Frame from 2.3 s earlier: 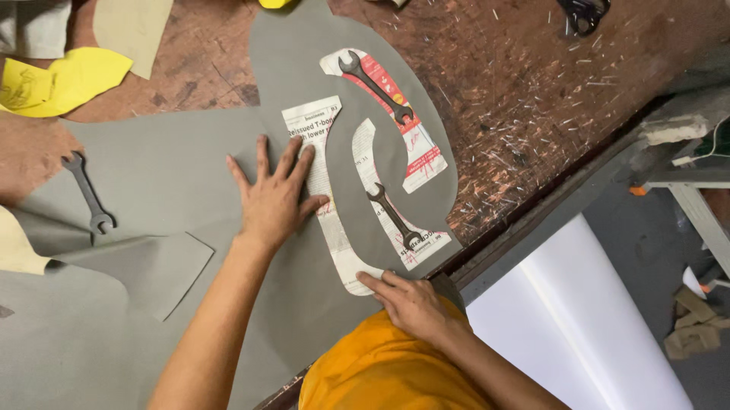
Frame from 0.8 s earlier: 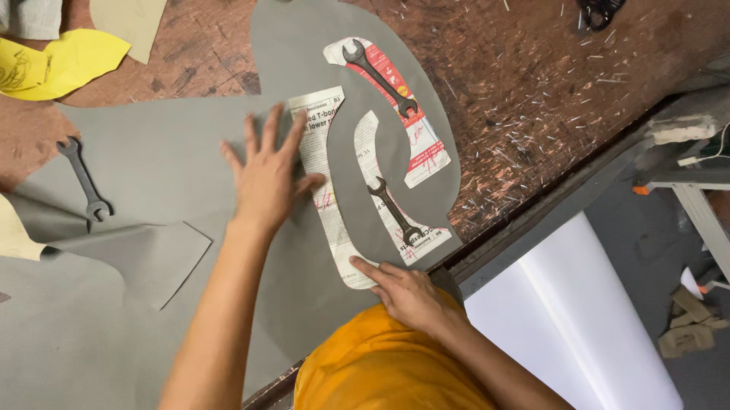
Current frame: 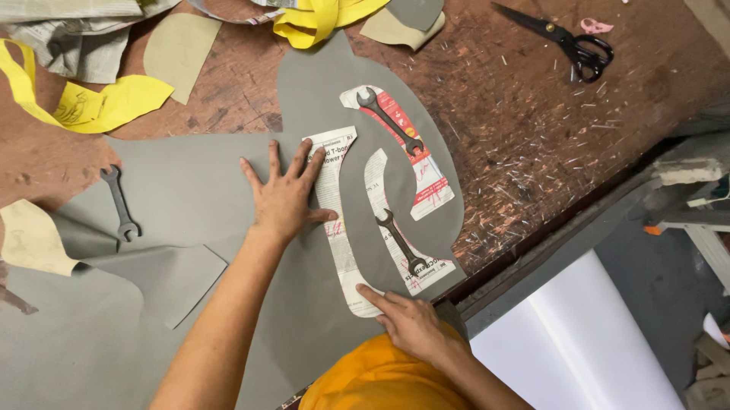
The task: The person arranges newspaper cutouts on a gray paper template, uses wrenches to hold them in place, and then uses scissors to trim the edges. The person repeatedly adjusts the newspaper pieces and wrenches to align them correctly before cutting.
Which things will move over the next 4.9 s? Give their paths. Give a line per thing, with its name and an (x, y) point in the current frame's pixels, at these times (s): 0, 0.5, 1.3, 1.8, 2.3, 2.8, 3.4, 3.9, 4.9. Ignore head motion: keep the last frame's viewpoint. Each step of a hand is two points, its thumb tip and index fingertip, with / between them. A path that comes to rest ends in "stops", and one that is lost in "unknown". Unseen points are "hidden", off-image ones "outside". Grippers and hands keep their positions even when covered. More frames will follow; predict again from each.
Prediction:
left hand: (333, 221)/(319, 150) (332, 223)/(337, 143) (350, 258)/(340, 207) (330, 229)/(323, 156) (332, 231)/(323, 155) (333, 221)/(317, 150) (341, 250)/(319, 188) (339, 255)/(320, 194) (344, 259)/(326, 194)
right hand: (379, 320)/(361, 285) (380, 321)/(360, 286) (380, 322)/(360, 286) (379, 321)/(360, 285) (437, 302)/(434, 270) (489, 288)/(497, 264) (483, 296)/(486, 270) (468, 285)/(471, 260) (442, 268)/(443, 246)

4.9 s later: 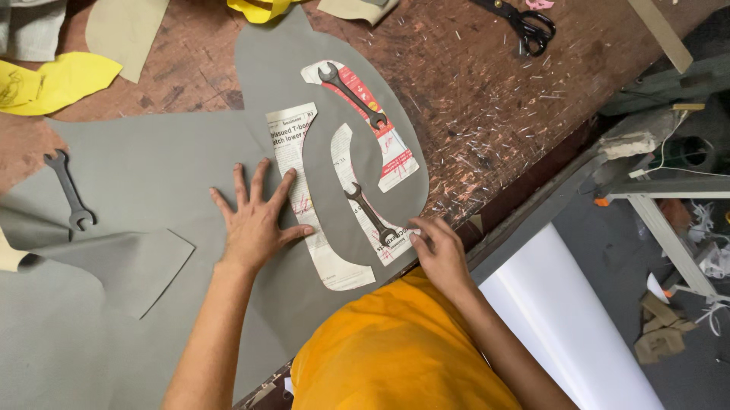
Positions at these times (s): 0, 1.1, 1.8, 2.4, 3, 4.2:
long curved newspaper cutout: (302, 206) (300, 205) (197, 232) (120, 259) (120, 259) (344, 207)
short curved newspaper cutout: (355, 200) (355, 200) (355, 200) (355, 200) (191, 158) (19, 198)
black open-end wrench: (371, 214) (368, 205) (456, 168) (460, 175) stops
left hand: (315, 235)/(293, 172) (308, 224)/(296, 187) (206, 223)/(157, 203) (324, 209)/(295, 181) (168, 178)/(173, 189) (333, 198)/(314, 166)
right hand: (411, 238)/(411, 218) (373, 218)/(383, 210) (453, 186)/(459, 173) (409, 218)/(412, 200) (410, 216)/(409, 203) (365, 232)/(357, 230)

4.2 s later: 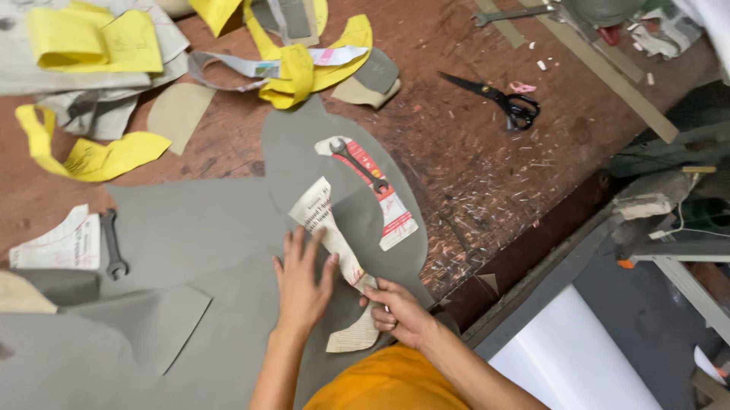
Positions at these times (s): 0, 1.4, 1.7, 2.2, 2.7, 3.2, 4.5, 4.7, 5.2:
long curved newspaper cutout: (348, 264) (350, 263) (346, 257) (348, 254) (348, 254) (348, 254) (342, 253) stops
red and white newspaper cutout: (379, 183) (379, 183) (379, 183) (379, 183) (371, 181) (376, 195) (357, 174) stops
black open-end wrench: (359, 166) (359, 166) (359, 166) (359, 166) (358, 169) (374, 171) (400, 160) stops
left hand: (338, 256)/(322, 227) (350, 255)/(313, 205) (348, 251)/(312, 201) (310, 226)/(309, 205) (324, 161)/(315, 135) (320, 154)/(317, 152) (340, 246)/(316, 199) stops
right hand: (367, 289)/(360, 286) (400, 312)/(409, 305) (411, 312)/(424, 299) (434, 284)/(435, 273) (370, 199)/(378, 179) (390, 188)/(395, 189) (366, 317)/(358, 284) (366, 315)/(358, 284) (401, 279)/(398, 255)

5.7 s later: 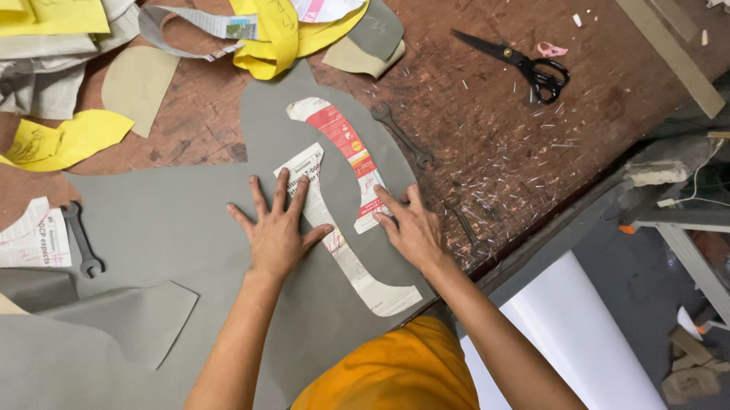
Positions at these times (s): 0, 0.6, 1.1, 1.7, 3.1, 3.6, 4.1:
black open-end wrench: (403, 137) (403, 137) (403, 137) (398, 136) (365, 180) stops
black open-end wrench: (465, 225) (465, 225) (465, 225) hidden (468, 223) (408, 208) (307, 194)
left hand: (333, 230)/(304, 179) (332, 226)/(302, 177) (367, 167)/(328, 118) (365, 187)/(318, 114) (282, 198)/(288, 161) (322, 230)/(287, 184) (316, 232)/(286, 182)
right hand: (376, 216)/(376, 188) (382, 222)/(382, 192) (379, 223)/(381, 194) (404, 151)/(413, 143) (459, 227)/(471, 215) (410, 222)/(414, 215) (313, 195)/(316, 190)

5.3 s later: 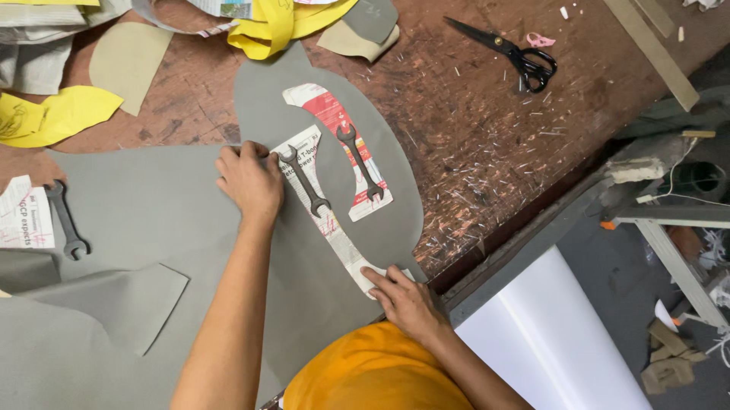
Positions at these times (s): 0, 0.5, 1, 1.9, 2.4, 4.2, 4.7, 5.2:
long curved newspaper cutout: (328, 225) (329, 227) (328, 227) (312, 242) stops
small white chalk piece: hidden hidden hidden hidden hidden outside outside (450, 84)
left hand: (276, 154)/(263, 149) (277, 154)/(270, 151) (268, 157)/(260, 131) (356, 305)/(357, 277) (359, 311)/(362, 282) unknown
right hand: (373, 293)/(363, 269) (376, 297)/(364, 273) (378, 297)/(365, 275) (411, 300)/(397, 282) (415, 269)/(414, 250) outside outside outside

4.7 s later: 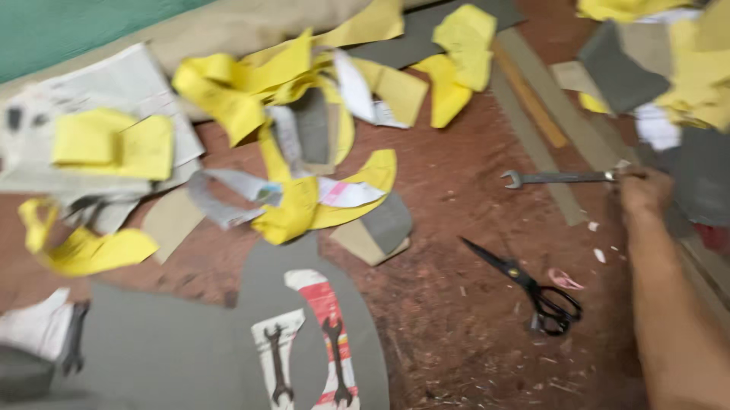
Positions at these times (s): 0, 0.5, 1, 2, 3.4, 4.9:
long curved newspaper cutout: (276, 376) (276, 376) (276, 376) (276, 376) outside outside
dark gray open-end wrench: (75, 338) (75, 338) (75, 338) outside outside outside
small white chalk piece: (623, 166) (474, 282) (337, 388) hidden hidden hidden
right hand: (617, 161)/(615, 158) (486, 191)/(485, 182) (340, 384)/(340, 371) outside outside outside

